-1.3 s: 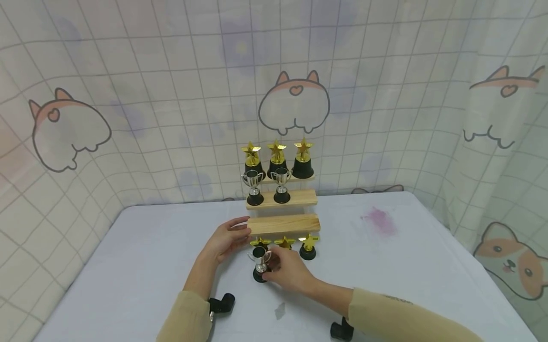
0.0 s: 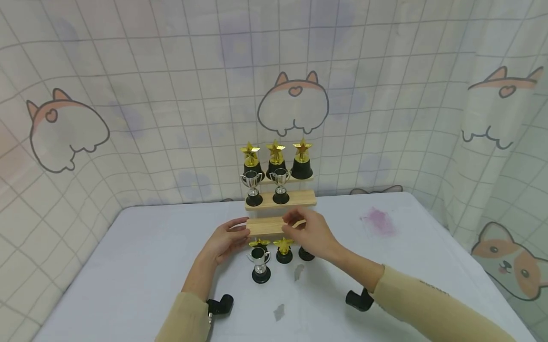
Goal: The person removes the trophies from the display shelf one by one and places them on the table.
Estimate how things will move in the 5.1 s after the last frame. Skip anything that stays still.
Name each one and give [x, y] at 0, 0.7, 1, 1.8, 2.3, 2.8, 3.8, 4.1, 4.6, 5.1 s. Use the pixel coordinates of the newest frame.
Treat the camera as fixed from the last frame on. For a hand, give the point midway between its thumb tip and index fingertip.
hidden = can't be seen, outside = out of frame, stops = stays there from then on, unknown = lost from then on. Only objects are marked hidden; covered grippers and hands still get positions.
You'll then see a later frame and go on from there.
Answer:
silver cup trophy: [280, 186] [280, 186] [280, 186] [279, 187] [279, 186] [279, 187] [282, 189] [284, 191] [285, 199] [286, 210]
right hand: [282, 222] [289, 196] [287, 192] [280, 190] [279, 191] [279, 191] [281, 192] [282, 195] [283, 203] [283, 214]

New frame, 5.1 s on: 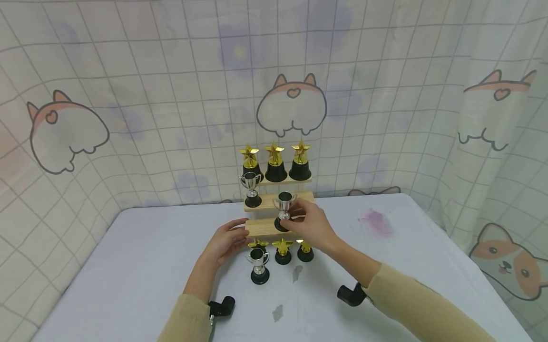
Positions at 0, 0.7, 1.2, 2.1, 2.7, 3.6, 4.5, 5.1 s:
silver cup trophy: [284, 211] [286, 231] [287, 243] [288, 260] stops
right hand: [282, 215] [284, 235] [286, 246] [283, 261] [284, 266] [283, 264] [301, 246] [292, 221]

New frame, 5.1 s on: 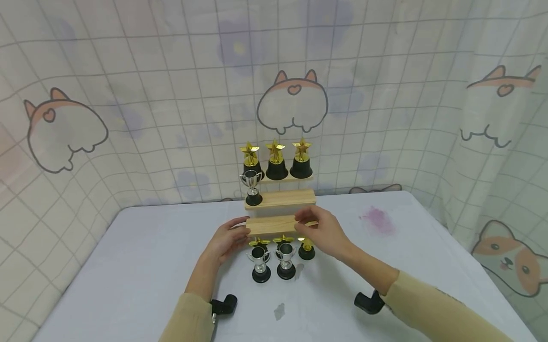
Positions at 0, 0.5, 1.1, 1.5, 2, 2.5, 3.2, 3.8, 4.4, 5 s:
silver cup trophy: [253, 188] [253, 188] [253, 188] [253, 188] [252, 188] [252, 188] [254, 189] [268, 191] [284, 195] [296, 205]
right hand: [293, 220] [278, 201] [263, 191] [257, 190] [252, 192] [252, 192] [254, 194] [266, 197] [282, 200] [292, 211]

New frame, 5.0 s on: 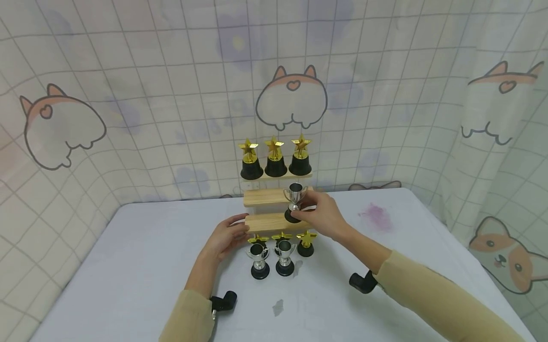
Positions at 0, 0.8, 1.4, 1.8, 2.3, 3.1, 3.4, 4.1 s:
silver cup trophy: [295, 202] [311, 219] [313, 251] [311, 257] stops
right hand: [291, 208] [308, 226] [309, 252] [309, 260] [305, 259] [316, 251] [326, 232] [311, 170]

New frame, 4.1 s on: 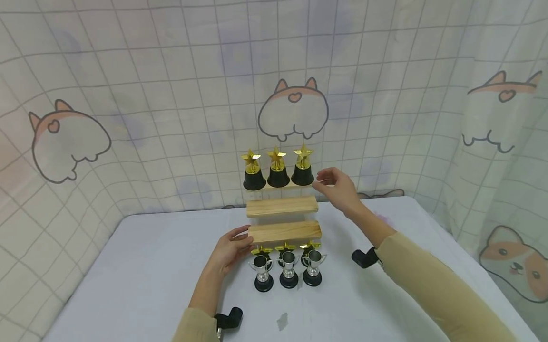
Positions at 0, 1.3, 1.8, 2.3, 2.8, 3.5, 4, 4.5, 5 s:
large gold star trophy: [302, 167] [302, 167] [306, 167] [309, 171] [308, 185] [301, 215] [294, 236] [286, 259] [275, 287]
right hand: [314, 179] [301, 166] [305, 166] [307, 170] [306, 184] [299, 212] [293, 231] [284, 252] [273, 277]

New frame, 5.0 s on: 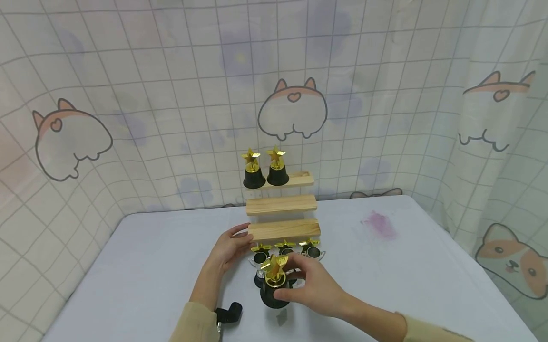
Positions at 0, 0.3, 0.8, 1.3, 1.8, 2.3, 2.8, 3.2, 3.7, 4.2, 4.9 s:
large gold star trophy: [275, 282] [273, 296] [270, 303] [269, 304] [265, 302] stops
right hand: [273, 273] [270, 286] [268, 294] [268, 296] [265, 292] [264, 291] [269, 289] [277, 286] [284, 261] [291, 214] [291, 179]

